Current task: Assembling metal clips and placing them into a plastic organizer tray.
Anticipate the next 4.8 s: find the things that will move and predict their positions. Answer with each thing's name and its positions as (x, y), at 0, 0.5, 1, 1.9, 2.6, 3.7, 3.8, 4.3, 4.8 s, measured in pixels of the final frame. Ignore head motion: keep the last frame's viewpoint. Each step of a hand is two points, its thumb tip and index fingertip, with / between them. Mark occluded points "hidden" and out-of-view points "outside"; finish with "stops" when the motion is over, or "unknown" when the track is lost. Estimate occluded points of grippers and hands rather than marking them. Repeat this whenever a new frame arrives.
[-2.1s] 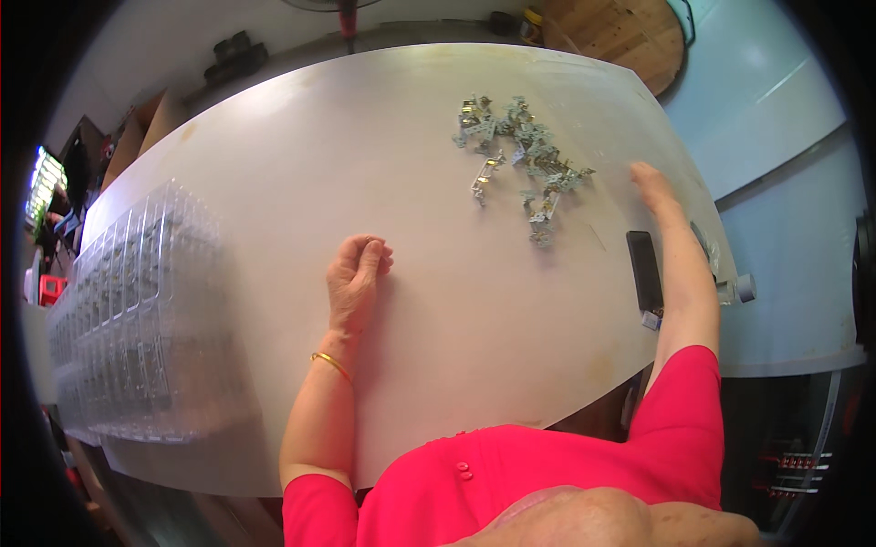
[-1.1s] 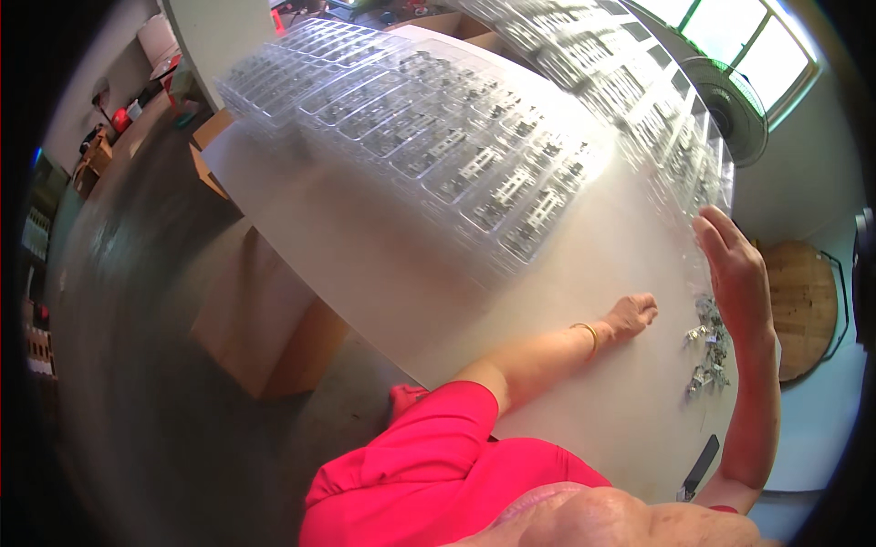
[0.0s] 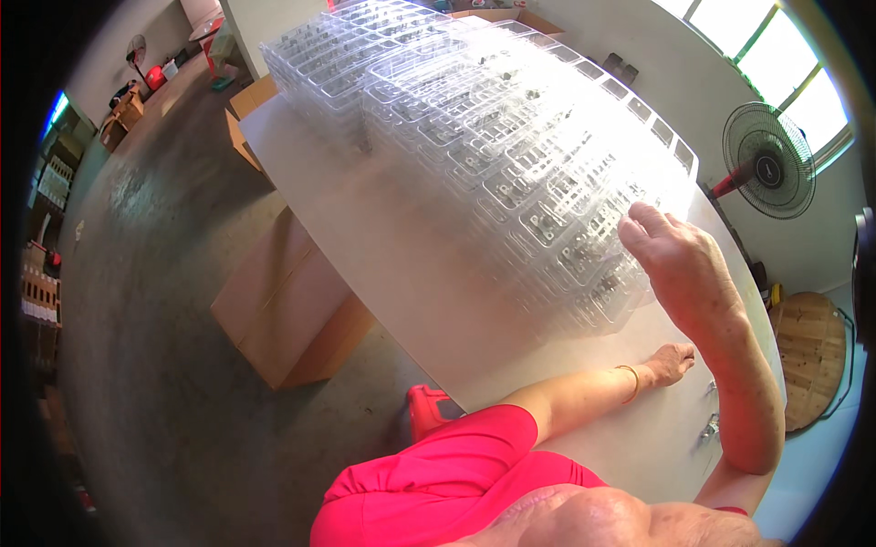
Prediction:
clear plastic organizer tray: (534, 153) (533, 148) (529, 145) (562, 167) (569, 163) (636, 176) stops
left hand: (690, 361)/(689, 358) (690, 361)/(691, 357) (690, 360)/(690, 357) (685, 377)/(684, 377) (679, 366)/(675, 367) (673, 343)/(672, 346) (675, 343)/(671, 344) (675, 375)/(672, 372) (717, 348)/(706, 343)
right hand: (649, 247)/(639, 233) (651, 256)/(634, 241) (643, 252)/(637, 242) (636, 278)/(628, 264) (619, 286)/(614, 270) (704, 447)/(716, 435) (686, 396)/(699, 386) (668, 381)/(671, 376) (688, 380)/(682, 376)

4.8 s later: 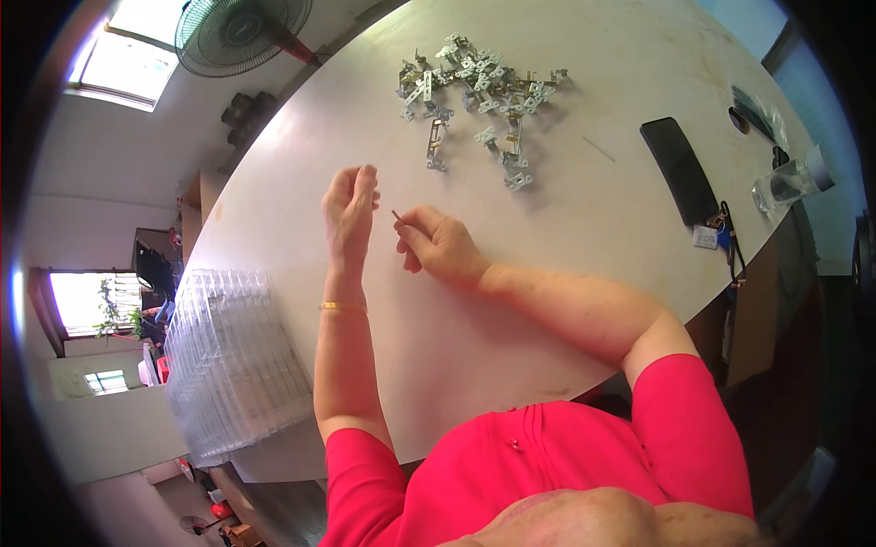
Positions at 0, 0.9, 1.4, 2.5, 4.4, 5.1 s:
small metal pin: (396, 215) (413, 193) (391, 215) (345, 224) (363, 209) (371, 210)
metal bracket clip: (437, 141) (408, 151) (342, 238) (328, 246) (342, 235) (355, 233)
left hand: (370, 167)/(374, 175) (404, 140)/(406, 148) (345, 236)/(349, 240) (336, 246)/(336, 243) (352, 236)/(351, 233) (355, 237)/(356, 235)
right hand: (400, 229)/(399, 233) (417, 206)/(408, 211) (400, 222)/(394, 217) (355, 224)/(355, 220) (371, 209)/(368, 209) (380, 203)/(368, 212)

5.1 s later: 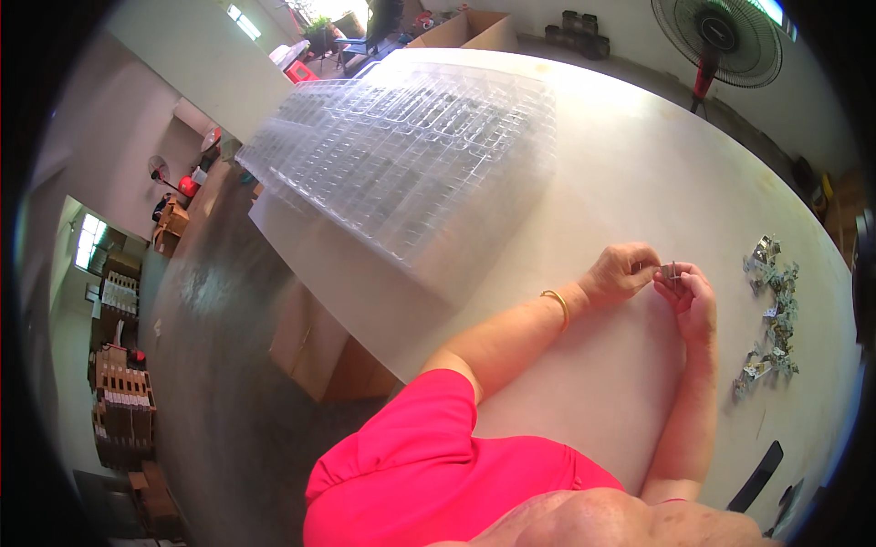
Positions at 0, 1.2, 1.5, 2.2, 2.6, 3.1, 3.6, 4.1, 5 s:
small metal pin: (673, 269) (674, 259) (674, 256) (663, 248) (656, 250) (656, 254) (666, 255) (669, 252) (651, 252)
metal bracket clip: (664, 272) (660, 251) (652, 246) (638, 251) (640, 247) (643, 252) (652, 273) (640, 247) (653, 269)
left hand: (653, 268)/(655, 269) (638, 244)/(650, 232) (641, 247)/(649, 229) (637, 243)/(642, 238) (637, 245)/(638, 237) (638, 253)/(638, 243) (646, 272)/(648, 263) (636, 241)/(639, 239) (644, 264)/(647, 253)
right hand: (683, 277)/(670, 267) (688, 262)/(682, 258) (678, 262)/(670, 258) (666, 258)/(659, 254) (658, 262)/(658, 257) (659, 265)/(657, 256) (670, 258)/(669, 255) (674, 257)/(668, 253) (663, 267)/(656, 255)

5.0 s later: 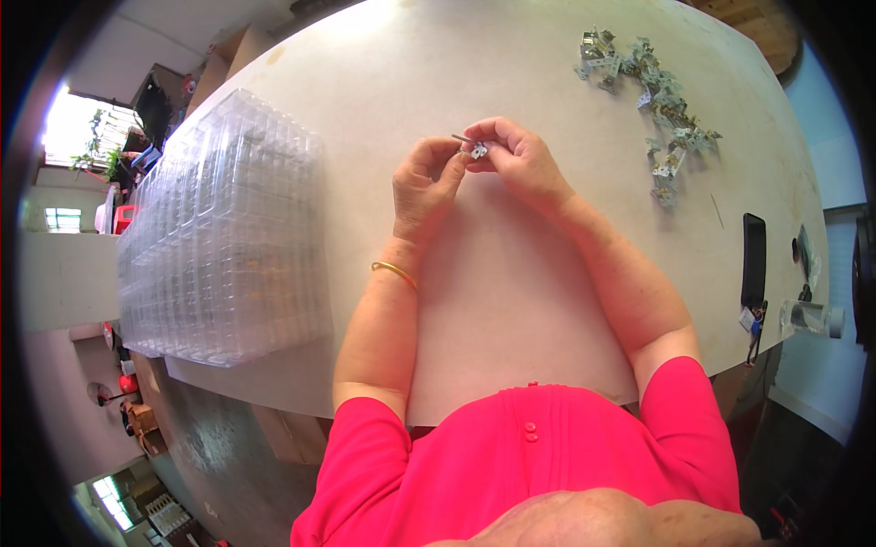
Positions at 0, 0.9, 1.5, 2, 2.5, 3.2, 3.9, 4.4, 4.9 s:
small metal pin: (461, 138) (473, 132) (489, 107) (462, 131) (466, 135) (497, 111) (525, 90) (517, 99) (508, 114)
metal bracket clip: (476, 152) (468, 156) (486, 139) (455, 126) (464, 131) (476, 140) (475, 135) (148, 244) (136, 278)
left hand: (463, 154)/(458, 142) (472, 162)/(455, 143) (473, 160)/(476, 137) (459, 151)/(439, 117) unknown
right hand: (484, 142)/(469, 136) (481, 132)/(474, 136) (499, 113)/(494, 110) (481, 142)/(479, 135) (482, 146)/(479, 143) (496, 119)/(486, 123) (524, 106)/(517, 102) (523, 109)/(514, 107) (515, 121)/(508, 121)

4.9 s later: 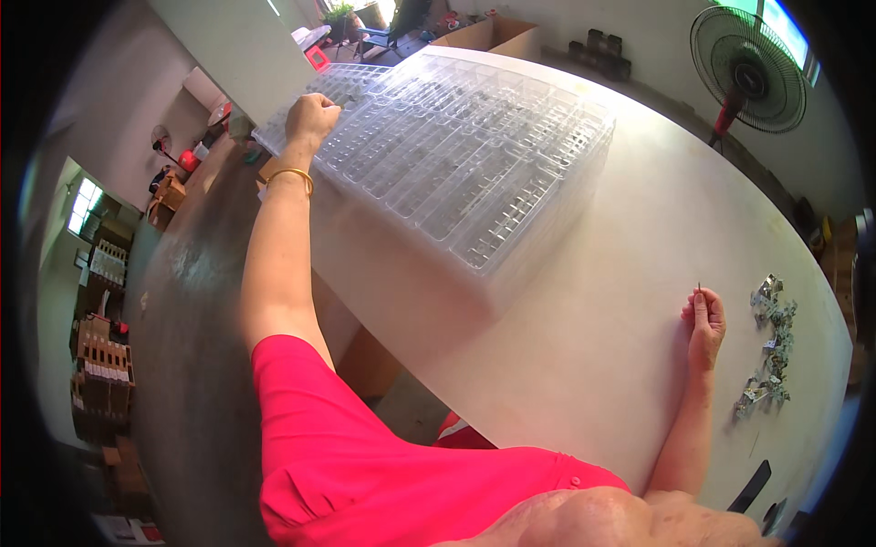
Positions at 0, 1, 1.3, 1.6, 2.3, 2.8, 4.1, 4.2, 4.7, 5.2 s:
small metal pin: (699, 287) (689, 293) (663, 277) (659, 280) (649, 287) hidden (677, 275) (676, 269) stops
metal bracket clip: hidden hidden hidden hidden (743, 376) (730, 340) (650, 261) stops
tangled metal bracket clips: (751, 397) (751, 397) (751, 397) (751, 397) (739, 393) (730, 370) stops
left hand: (337, 106)/(332, 108) (343, 109)/(342, 107) (472, 117)/(480, 104) (706, 350)/(721, 350) (736, 376)/(734, 369) (716, 335)/(709, 336) (653, 268)/(640, 252) (652, 269)/(645, 252) (649, 251)/(647, 252) (650, 257)/(647, 256)
right hand: (700, 295)/(696, 291) (691, 300)/(688, 295) (669, 291)/(667, 286) (651, 293)/(649, 289) (645, 303)/(653, 308) (637, 299)/(642, 300) (676, 286)/(671, 285) stops

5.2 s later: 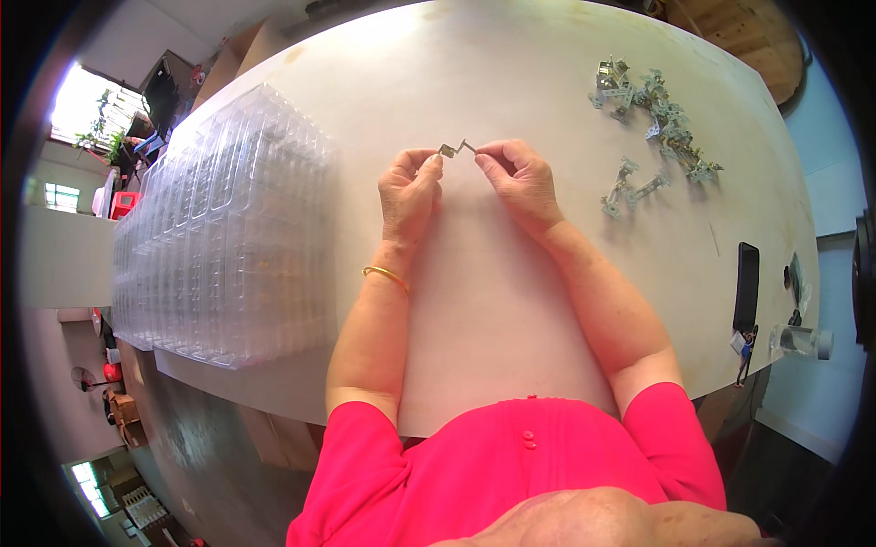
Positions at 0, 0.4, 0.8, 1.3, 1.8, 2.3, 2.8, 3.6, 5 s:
small metal pin: (469, 146) (473, 145) (489, 137) (468, 145) (470, 145) (469, 150) (488, 148) (494, 138) (465, 152)
metal bracket clip: (448, 152) (464, 162) (482, 171) (445, 147) (455, 151) (469, 163) (480, 174) (456, 158) (446, 154)
left hand: (439, 157)/(439, 156) (454, 164)/(453, 162) (466, 172)/(466, 168) (428, 154)/(434, 152) (440, 158)/(444, 156) (452, 167)/(455, 165) (464, 178)/(467, 179) (432, 155)/(449, 144) (438, 155)/(443, 156)
right hand: (482, 159)/(482, 156) (482, 158)/(482, 155) (490, 147)/(490, 143) (480, 156)/(477, 152) (488, 158)/(477, 148) (492, 160)/(474, 159) (490, 157)/(487, 164) (496, 148)/(489, 149) (476, 160)/(472, 155)

